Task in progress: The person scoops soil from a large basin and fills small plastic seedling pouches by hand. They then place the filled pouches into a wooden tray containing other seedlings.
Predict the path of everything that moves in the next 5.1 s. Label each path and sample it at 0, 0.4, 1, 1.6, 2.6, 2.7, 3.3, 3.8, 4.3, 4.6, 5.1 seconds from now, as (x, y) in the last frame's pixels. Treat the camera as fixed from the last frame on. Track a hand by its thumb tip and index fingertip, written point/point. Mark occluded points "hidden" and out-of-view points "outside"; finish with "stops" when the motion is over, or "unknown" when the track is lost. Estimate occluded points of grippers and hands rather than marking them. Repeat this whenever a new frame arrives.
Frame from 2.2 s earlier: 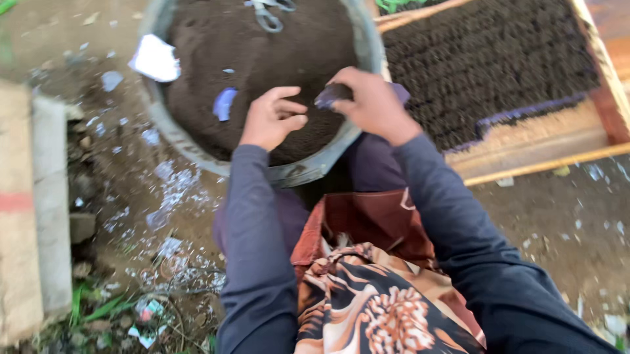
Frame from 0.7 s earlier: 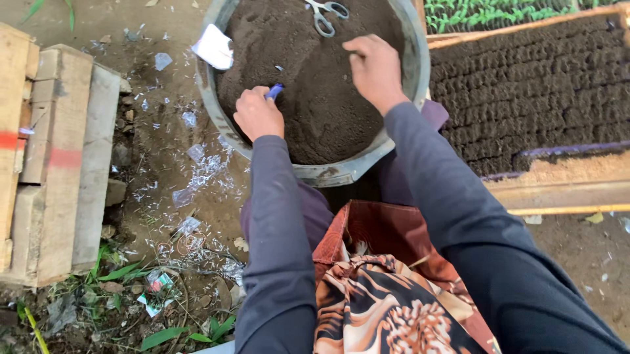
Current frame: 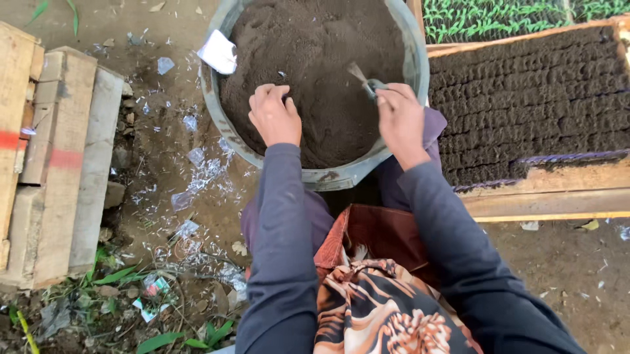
small metal scissors: (369, 85) (353, 117) (353, 226) hidden (27, 350) stops
small purple plastic seedling pouch: hidden hidden hidden hidden hidden hidden (298, 108) (311, 125) (302, 126) (308, 130) (309, 129)
left hand: (288, 102)/(286, 93) (342, 116)/(338, 120) (354, 194)/(370, 213) (157, 327)/outside (268, 93)/(268, 100) (267, 98)/(271, 100) (305, 117)/(300, 116) (304, 127)/(300, 124) (296, 129)/(295, 123) (305, 133)/(300, 123) (311, 139)/(305, 131)
right hand: (383, 97)/(377, 92) (369, 149)/(361, 140) (412, 167)/(398, 180) (433, 154)/(418, 161) (370, 122)/(360, 131) (367, 120)/(357, 129) (314, 124)/(317, 106) (340, 123)/(348, 117) (329, 98)/(324, 108) (342, 87)/(327, 89) (324, 72)/(312, 80)

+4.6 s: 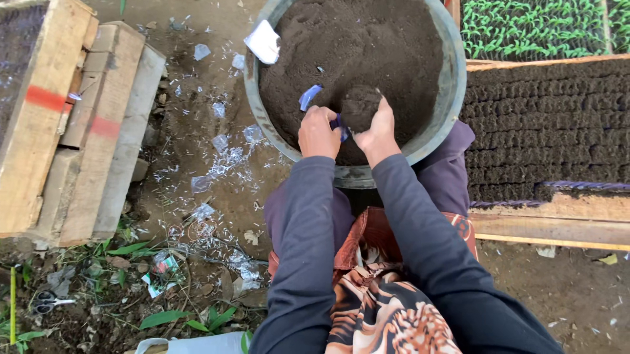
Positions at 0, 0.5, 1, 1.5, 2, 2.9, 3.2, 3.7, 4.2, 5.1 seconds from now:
small purple plastic seedling pouch: (340, 127) (340, 126) (339, 125) (343, 126) (366, 126) (556, 194) hidden hidden hidden hidden
small purple plastic seedling pouch: hidden hidden hidden hidden hidden hidden hidden hidden (318, 91) (351, 113)
left hand: (336, 130)/(332, 119) (341, 136)/(336, 128) (340, 136)/(335, 122) (332, 130)/(330, 114) (365, 140)/(366, 119) (357, 129)/(359, 110) (347, 124)/(348, 104) (305, 97)/(309, 87) (314, 100)/(314, 100) (340, 106)/(343, 103)
right hand: (377, 89)/(361, 90) (363, 72)/(350, 79) (345, 114)/(342, 113) (362, 127)/(352, 126) (382, 135)/(378, 107) (554, 197)/(565, 193) (547, 198)/(549, 187) (480, 115)/(476, 97) (388, 106)/(391, 91) (363, 110)/(375, 92)

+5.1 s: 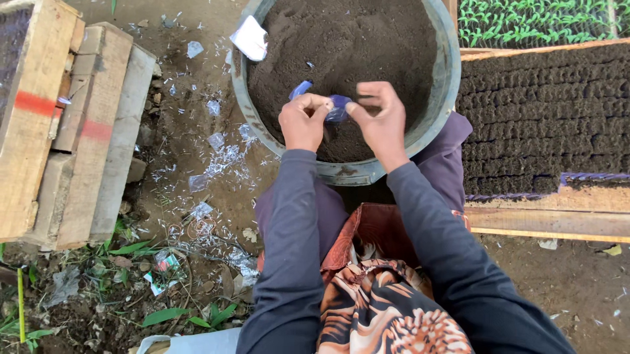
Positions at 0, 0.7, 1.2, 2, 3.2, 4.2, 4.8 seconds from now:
small purple plastic seedling pouch: (337, 109) (333, 111) (330, 110) (336, 118) (348, 98) (342, 109) (345, 104)
left hand: (327, 102)/(329, 99) (327, 113)/(322, 110) (326, 114)/(322, 103) (339, 122)/(332, 111) (349, 119)/(339, 98) (349, 119)/(351, 101) (351, 116)/(349, 106)
right hand: (349, 106)/(360, 87) (371, 94)/(382, 96) (367, 72)/(353, 72) (359, 54)/(345, 64) (364, 99)/(363, 97) (356, 123)/(359, 110) (364, 109)/(353, 107)

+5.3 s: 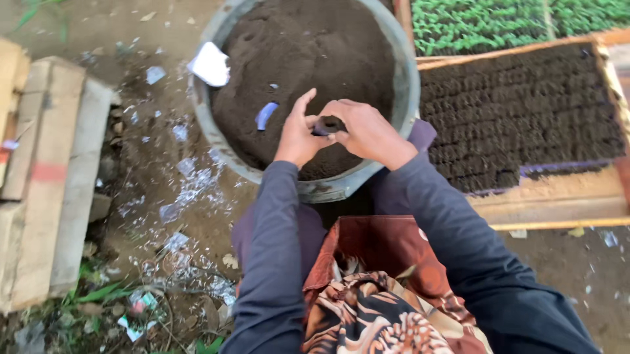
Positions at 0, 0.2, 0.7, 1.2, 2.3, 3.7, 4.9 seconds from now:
small purple plastic seedling pouch: (327, 127) (358, 124) (539, 176) hidden hidden hidden hidden
small purple plastic seedling pouch: hidden hidden hidden hidden (304, 112) (316, 133) (295, 129)
left hand: (332, 139)/(315, 94) (339, 142)/(338, 104) (259, 119)/(259, 110) (257, 116)/(256, 111) (308, 118)/(306, 122) (311, 127)/(310, 117) (297, 136)/(292, 127)
right hand: (332, 137)/(322, 115) (357, 131)/(360, 108) (530, 177)/(547, 174) (516, 183)/(518, 176) (303, 128)/(306, 116) (329, 124)/(325, 103) (320, 85)/(303, 87)

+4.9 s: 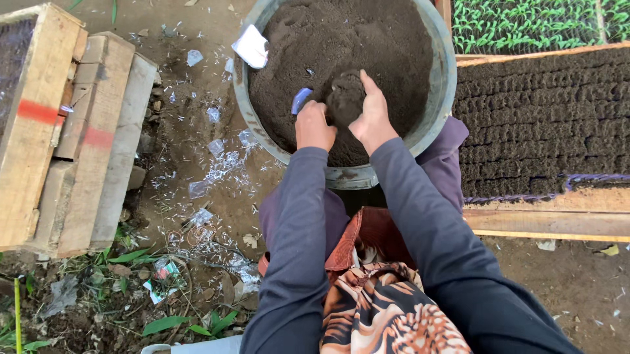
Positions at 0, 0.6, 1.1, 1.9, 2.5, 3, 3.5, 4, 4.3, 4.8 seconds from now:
small purple plastic seedling pouch: (330, 118) (339, 130) (335, 120) (340, 117) (333, 113) (339, 113) (384, 108) (586, 182) hidden hidden
left hand: (331, 125)/(326, 115) (338, 131)/(334, 119) (335, 124)/(339, 107) (354, 130)/(349, 119) (339, 122)/(334, 103) (346, 121)/(341, 116) (352, 128)/(352, 97) (293, 101)/(289, 91) (292, 106)/(290, 103) (312, 111)/(311, 110)
right hand: (360, 75)/(343, 77) (353, 64)/(340, 72) (345, 132)/(343, 125) (350, 109)/(346, 97) (349, 122)/(352, 114) (357, 116)/(347, 115) (382, 119)/(384, 97) (587, 180)/(605, 182) (567, 186)/(576, 177) (389, 98)/(387, 85)

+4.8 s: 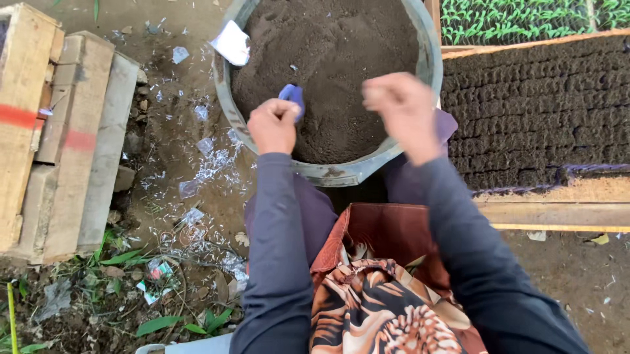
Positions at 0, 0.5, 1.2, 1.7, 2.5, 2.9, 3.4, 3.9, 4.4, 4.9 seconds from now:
small purple plastic seedling pouch: (294, 102) (317, 110) (300, 118) (311, 121) (309, 121) (314, 123) (328, 116) (310, 113) (308, 114) (314, 114)
left hand: (296, 108)/(295, 107) (306, 113)/(310, 111) (289, 118)/(285, 113) (307, 125)/(305, 112) (311, 130)/(304, 116) (311, 129)/(309, 111) (312, 130)/(314, 125) (326, 122)/(322, 108) (317, 125)/(314, 108) (323, 125)/(317, 101)
right hand: (371, 93)/(367, 81) (338, 104)/(335, 101) (335, 101)/(330, 105) (335, 70)/(323, 70) (310, 87)/(301, 87) (323, 131)/(317, 124) (350, 107)/(337, 104) (326, 123)/(324, 119) (324, 112)/(317, 97) (321, 127)/(310, 100)

